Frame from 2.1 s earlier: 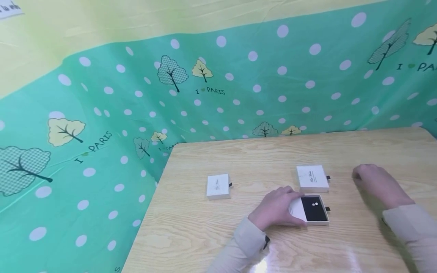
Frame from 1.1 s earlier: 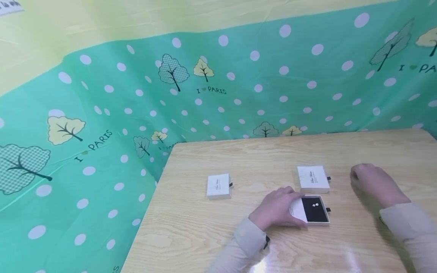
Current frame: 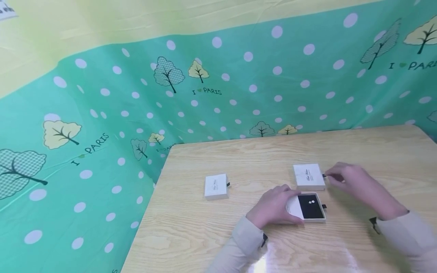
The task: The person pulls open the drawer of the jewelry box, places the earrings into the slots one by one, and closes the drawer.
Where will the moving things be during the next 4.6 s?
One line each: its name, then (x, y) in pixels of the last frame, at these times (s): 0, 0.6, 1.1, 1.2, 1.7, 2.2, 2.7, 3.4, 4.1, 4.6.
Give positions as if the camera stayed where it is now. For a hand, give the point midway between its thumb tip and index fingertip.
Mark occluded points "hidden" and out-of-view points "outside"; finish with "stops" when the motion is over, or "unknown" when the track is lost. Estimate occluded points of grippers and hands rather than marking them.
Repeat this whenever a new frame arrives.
small pearl earring: (325, 177) (307, 189) (301, 200) hidden hidden hidden hidden (301, 203) stops
right hand: (327, 179) (310, 192) (302, 204) (301, 205) (300, 205) (298, 205) (298, 205) (308, 194) (323, 199) (319, 203)

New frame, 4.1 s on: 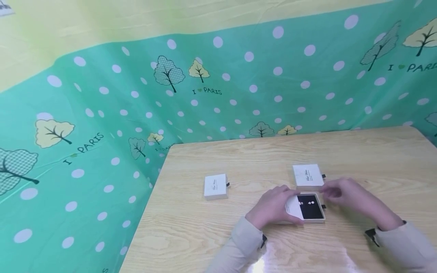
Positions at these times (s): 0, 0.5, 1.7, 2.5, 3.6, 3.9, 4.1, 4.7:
white jewelry box with drawer: (300, 208) (301, 207) (301, 208) (294, 207) (290, 207) (287, 206) stops
left hand: (302, 210) (301, 209) (301, 210) (301, 208) (292, 205) (285, 209) (284, 212) (281, 208)
right hand: (323, 199) (319, 204) (318, 210) (301, 210) (294, 198) (289, 206) (287, 212) (288, 206)

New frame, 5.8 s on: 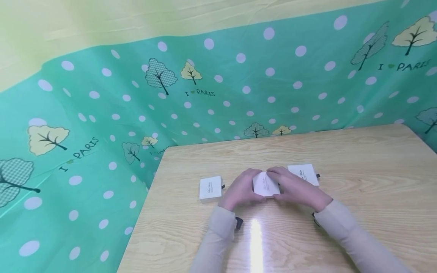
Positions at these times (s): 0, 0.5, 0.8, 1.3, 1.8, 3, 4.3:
left hand: (262, 188) (260, 184) (261, 184) (260, 182) (248, 179) (217, 183) (211, 189)
right hand: (269, 185) (268, 184) (268, 183) (262, 181) (253, 181) (224, 186) (213, 191)

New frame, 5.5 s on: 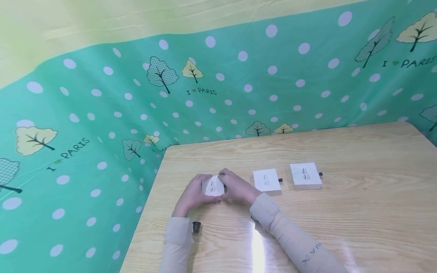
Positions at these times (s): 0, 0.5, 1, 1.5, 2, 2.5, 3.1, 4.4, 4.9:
white jewelry box with drawer: (214, 187) (215, 185) (224, 184) (236, 189) (247, 193) (261, 199) (274, 207) (280, 207) (281, 208)
left hand: (214, 189) (215, 186) (223, 186) (236, 192) (247, 196) (260, 201) (273, 209) (280, 208) (280, 208)
right hand: (215, 190) (218, 188) (226, 188) (241, 194) (252, 197) (268, 201) (282, 209) (287, 209) (294, 204)

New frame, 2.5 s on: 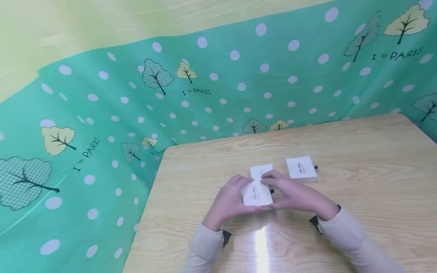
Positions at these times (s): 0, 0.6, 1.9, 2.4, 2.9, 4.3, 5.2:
white jewelry box with drawer: (257, 194) (270, 201) (277, 202) (278, 202) (277, 202) (277, 202) (281, 202)
left hand: (256, 197) (269, 204) (277, 202) stops
right hand: (264, 196) (278, 203) (283, 203) (290, 198) (287, 205) (294, 205) (300, 203)

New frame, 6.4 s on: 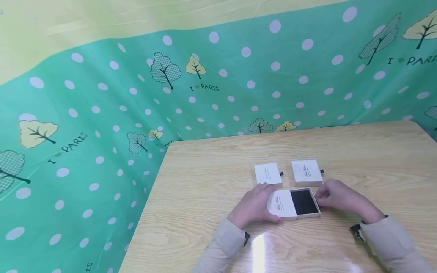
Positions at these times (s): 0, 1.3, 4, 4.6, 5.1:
small pearl earring: hidden hidden hidden (357, 170) (348, 171)
right hand: (316, 205) (337, 186) unknown

